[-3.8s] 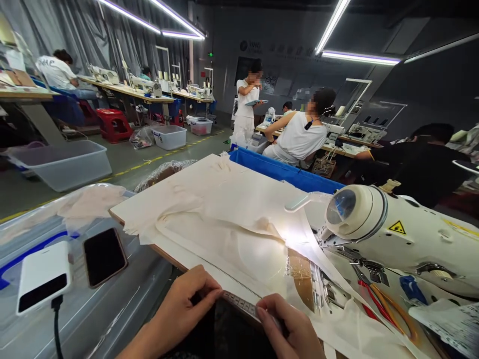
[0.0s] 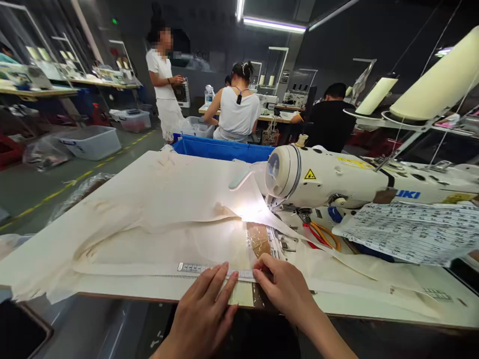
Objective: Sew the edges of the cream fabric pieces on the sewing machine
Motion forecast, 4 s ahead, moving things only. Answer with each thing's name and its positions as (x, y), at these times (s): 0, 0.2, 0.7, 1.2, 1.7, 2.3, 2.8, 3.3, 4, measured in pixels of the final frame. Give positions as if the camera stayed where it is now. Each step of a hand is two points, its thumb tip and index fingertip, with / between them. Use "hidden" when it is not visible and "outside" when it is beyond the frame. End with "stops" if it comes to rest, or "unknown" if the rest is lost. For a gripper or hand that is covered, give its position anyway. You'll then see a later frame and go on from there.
white measuring tape: (219, 271) (224, 272) (208, 269) (212, 271) (229, 273) (242, 275) (232, 273) (234, 272) (235, 269)
left hand: (232, 297)/(239, 272) (234, 299)/(241, 274) (250, 273)/(252, 267) (259, 282)/(262, 268) (266, 303)/(267, 277) (262, 284)/(262, 275) (266, 274)/(266, 274) unknown

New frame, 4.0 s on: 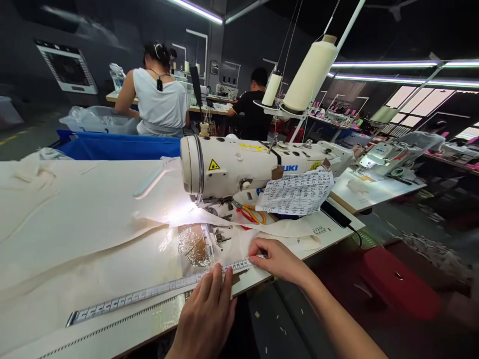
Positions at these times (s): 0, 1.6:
white measuring tape: (161, 289) (207, 280)
left hand: (226, 291)/(231, 269) (221, 285)/(241, 269)

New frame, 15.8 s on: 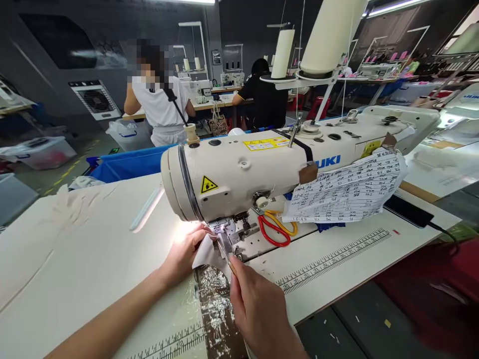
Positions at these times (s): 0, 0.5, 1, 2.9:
cream fabric piece: (213, 254) (215, 254) (216, 255) (237, 287)
left hand: (214, 239)/(217, 242) (214, 238)/(214, 241) (215, 239)/(213, 240) (214, 265)/(225, 248)

